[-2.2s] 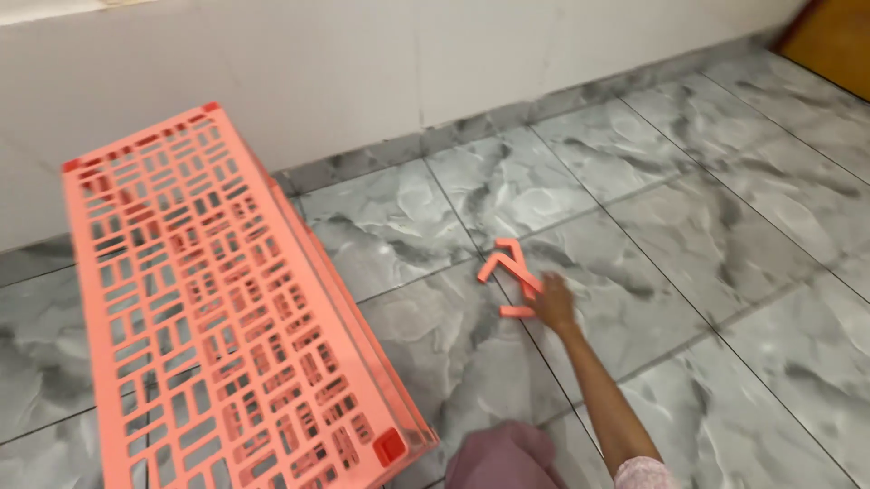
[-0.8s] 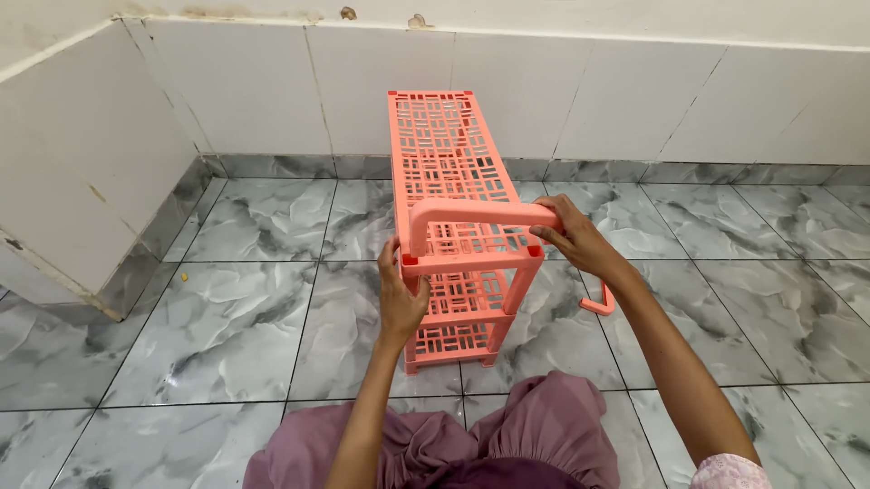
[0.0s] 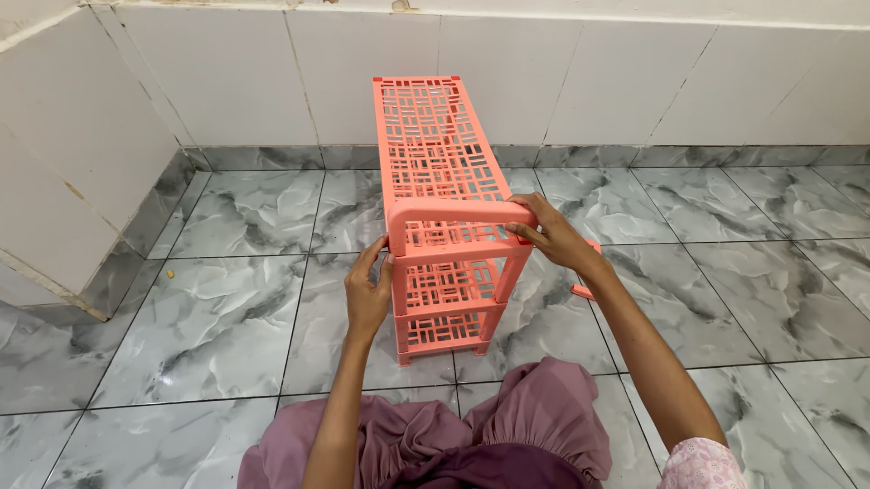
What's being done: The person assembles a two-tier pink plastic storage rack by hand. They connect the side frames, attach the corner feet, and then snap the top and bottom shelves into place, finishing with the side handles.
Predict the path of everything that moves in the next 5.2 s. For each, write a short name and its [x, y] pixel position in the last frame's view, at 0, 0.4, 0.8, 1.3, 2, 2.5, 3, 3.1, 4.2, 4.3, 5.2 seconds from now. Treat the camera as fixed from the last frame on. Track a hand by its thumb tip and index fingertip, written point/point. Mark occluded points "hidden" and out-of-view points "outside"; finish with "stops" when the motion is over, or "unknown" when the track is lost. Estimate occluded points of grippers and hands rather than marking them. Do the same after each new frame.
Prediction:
right hand: [510, 228]/[512, 204] [507, 233]/[510, 210] [508, 234]/[508, 211] [561, 123]/[540, 163] [532, 132]/[541, 169] [516, 156]/[528, 187] [514, 160]/[524, 191] [512, 161]/[523, 192] [529, 145]/[538, 179] [518, 161]/[529, 193] [492, 158]/[505, 190]

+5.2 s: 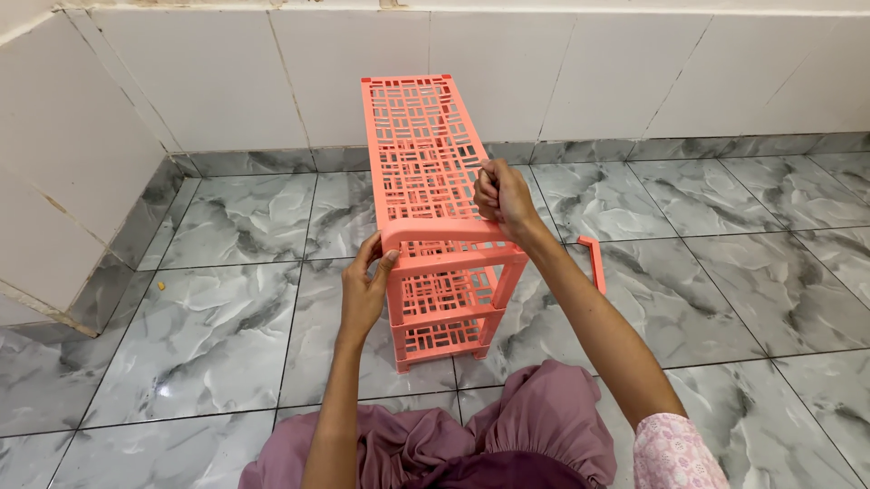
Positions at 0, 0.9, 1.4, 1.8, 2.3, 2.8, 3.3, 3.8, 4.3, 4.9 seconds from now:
right hand: [491, 158]/[505, 191] [481, 138]/[494, 177] [455, 161]/[471, 195] [446, 137]/[465, 175] [429, 143]/[449, 178] [409, 156]/[430, 188] [385, 159]/[407, 190] [383, 123]/[409, 161] [365, 148]/[390, 179] [359, 166]/[384, 194]

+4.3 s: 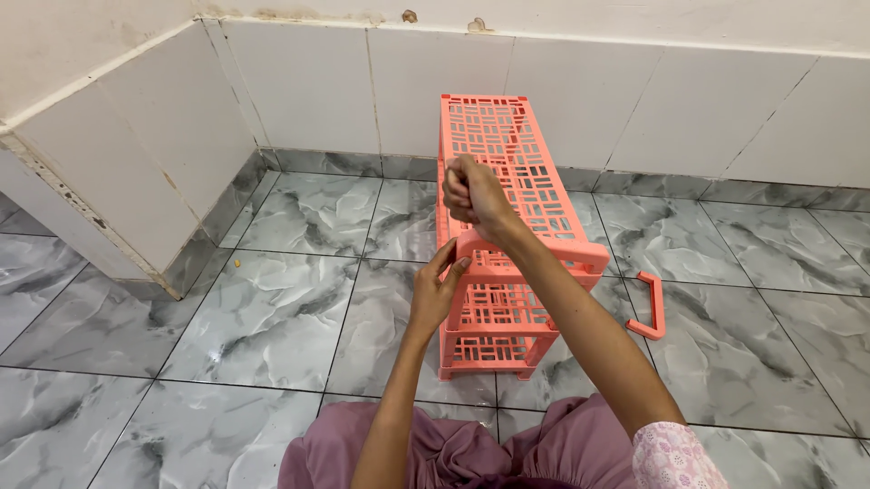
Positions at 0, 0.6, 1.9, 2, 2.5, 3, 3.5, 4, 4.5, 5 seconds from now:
pink plastic storage rack: [500, 234] [499, 232] [501, 233] [499, 233] [505, 232] [505, 231] [497, 223] [486, 223] [468, 221] [485, 206]
pink U-shaped handle: [536, 247] [536, 247] [536, 247] [536, 247] [536, 247] [536, 247] [527, 242] [508, 257] [472, 253] [507, 224]
pink U-shaped handle: [658, 304] [658, 304] [658, 304] [658, 304] [658, 304] [658, 304] [658, 304] [658, 304] [669, 326] [652, 211]
left hand: [468, 261]/[456, 239] [466, 262]/[455, 240] [464, 261]/[453, 240] [463, 262]/[452, 240] [470, 264]/[460, 241] [465, 266]/[456, 244] [434, 275]/[428, 253] [422, 282]/[399, 263] [393, 286]/[359, 273] [541, 243]/[458, 254]
right hand: [457, 158]/[476, 190] [447, 175]/[467, 203] [462, 168]/[481, 200] [459, 172]/[479, 204] [469, 160]/[488, 192] [460, 177]/[477, 211] [629, 198]/[627, 223] [627, 323]/[656, 315] [645, 357]/[676, 358] [631, 249]/[646, 231]

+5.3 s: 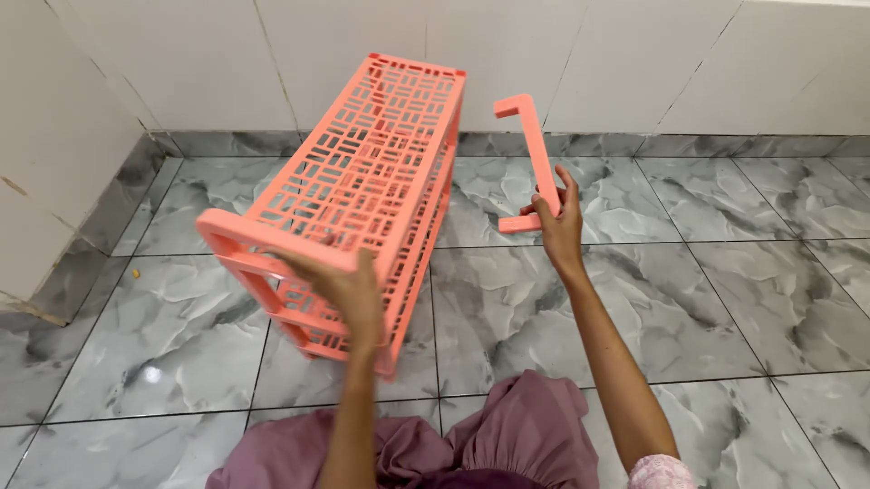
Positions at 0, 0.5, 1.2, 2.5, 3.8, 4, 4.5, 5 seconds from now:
pink plastic storage rack: [356, 211] [360, 243] [377, 244] stops
pink U-shaped handle: [283, 240] [168, 237] [180, 193] [192, 187] stops
pink U-shaped handle: [538, 153] [556, 129] [584, 141] [571, 156] [496, 172] [480, 193] [511, 158] [580, 141]
left hand: [357, 241]/[272, 242] [206, 284]/[163, 216] [187, 239]/[180, 168] [199, 211]/[188, 167] [388, 223]/[346, 164] [413, 241]/[404, 192] [497, 248]/[485, 209] [475, 264]/[486, 235]
right hand: [540, 196]/[559, 166] [573, 167]/[581, 142] [595, 176]/[601, 151] [574, 196]/[609, 159] [553, 200]/[549, 190] [549, 196]/[542, 186] [495, 201]/[516, 155] [582, 177]/[581, 135]

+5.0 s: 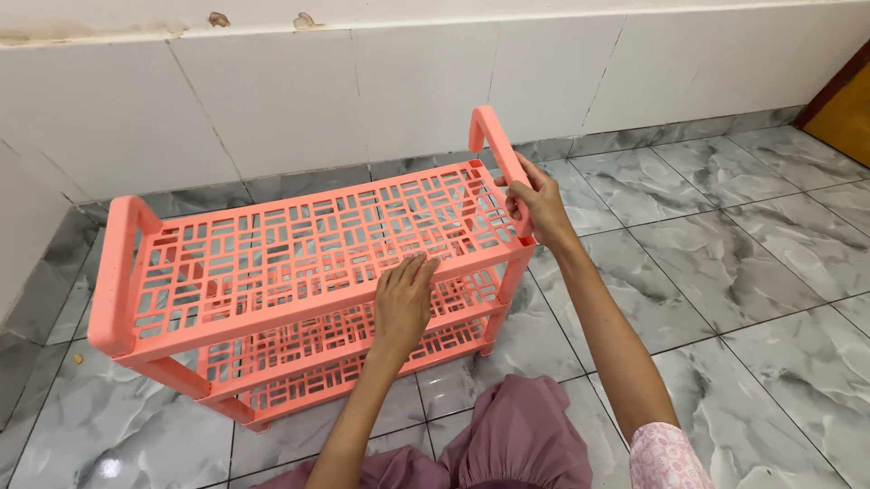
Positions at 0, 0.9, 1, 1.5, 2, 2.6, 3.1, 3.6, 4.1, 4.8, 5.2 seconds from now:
pink U-shaped handle: [503, 159] [506, 176] [508, 176] [507, 174] [515, 179] stops
left hand: [428, 288]/[434, 259] [427, 290]/[435, 263] [426, 290]/[435, 263] [465, 277]/[445, 248] [457, 283]/[462, 239] [440, 275]/[461, 238] [441, 278]/[463, 241] [443, 282]/[465, 242] [443, 282]/[464, 243] [445, 283]/[465, 240] [450, 294]/[469, 248]
right hand: [512, 191]/[505, 152] [516, 206]/[510, 172] [516, 208]/[511, 173] [517, 206]/[513, 174] [541, 151]/[553, 196] [533, 155]/[552, 194] [519, 175]/[544, 206] [531, 177]/[550, 211] [535, 166]/[556, 200] [541, 169]/[555, 206] [543, 176]/[561, 214]

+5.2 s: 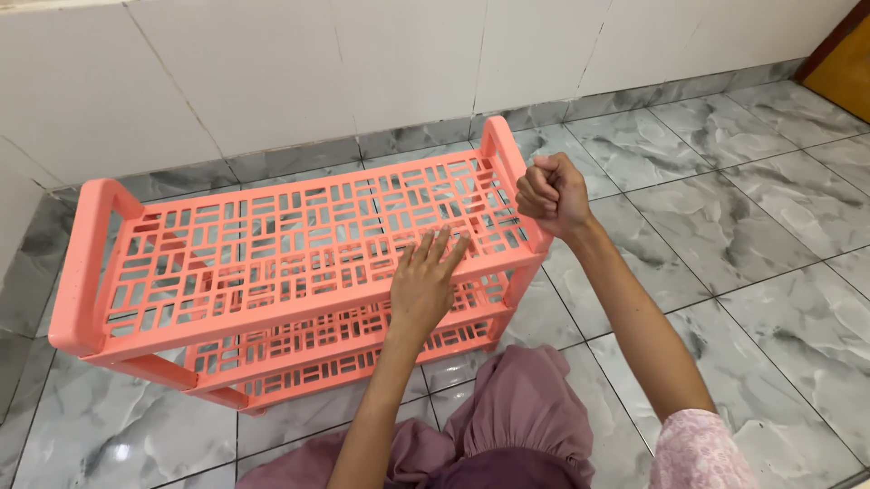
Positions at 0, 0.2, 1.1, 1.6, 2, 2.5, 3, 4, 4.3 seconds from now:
pink plastic storage rack: [324, 274] [312, 283] [336, 262] [333, 259] [331, 257] [332, 264] [329, 261] [337, 263] [332, 268]
left hand: [445, 284]/[463, 236] [429, 309]/[461, 271] [299, 292]/[304, 270] [301, 290]/[302, 270] [302, 288]/[302, 269] [299, 290]/[301, 270] [302, 290]/[301, 269] [301, 292]/[303, 273] [295, 298]/[303, 274]
right hand: [540, 158]/[559, 198] [539, 128]/[548, 166] [429, 203]/[445, 224] [433, 186]/[475, 214] [450, 160]/[489, 201] [436, 164]/[480, 197] [429, 188]/[470, 216] [426, 182]/[464, 219] [413, 208]/[439, 243]

